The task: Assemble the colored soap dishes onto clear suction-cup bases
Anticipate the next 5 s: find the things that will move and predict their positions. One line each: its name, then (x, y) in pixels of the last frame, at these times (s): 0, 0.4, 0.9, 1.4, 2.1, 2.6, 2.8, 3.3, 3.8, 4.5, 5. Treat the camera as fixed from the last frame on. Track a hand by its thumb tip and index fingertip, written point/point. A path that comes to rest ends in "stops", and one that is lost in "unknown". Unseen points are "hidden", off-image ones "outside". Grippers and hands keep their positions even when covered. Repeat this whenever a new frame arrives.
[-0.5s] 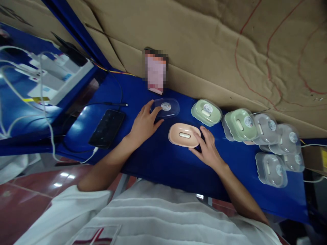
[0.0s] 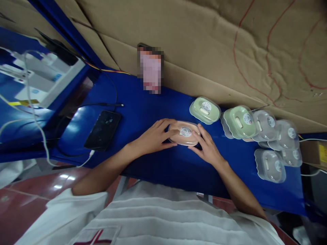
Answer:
clear lid with round sticker: (184, 133) (184, 133) (186, 133) (182, 134) (191, 131) (190, 124) (192, 124) (195, 125) (197, 122) (193, 123) (193, 126)
peach soap dish: (184, 135) (184, 134) (186, 134) (182, 137) (190, 133) (189, 126) (191, 126) (194, 127) (196, 125) (192, 126) (193, 128)
left hand: (175, 143)/(180, 133) (178, 145)/(185, 126) (179, 145)/(187, 126) (181, 149)/(183, 128) (191, 142)/(196, 123) (193, 143)/(199, 113) (190, 141)/(200, 111) (194, 139)/(204, 112) (193, 138)/(205, 113) (186, 132)/(191, 114) (186, 134)/(192, 116)
right hand: (190, 146)/(194, 131) (191, 147)/(194, 134) (191, 147)/(196, 133) (189, 147)/(193, 134) (191, 145)/(198, 123) (193, 137)/(195, 113) (193, 139)/(200, 115) (197, 139)/(202, 117) (199, 137)/(203, 118) (198, 136)/(205, 120) (198, 138)/(205, 121)

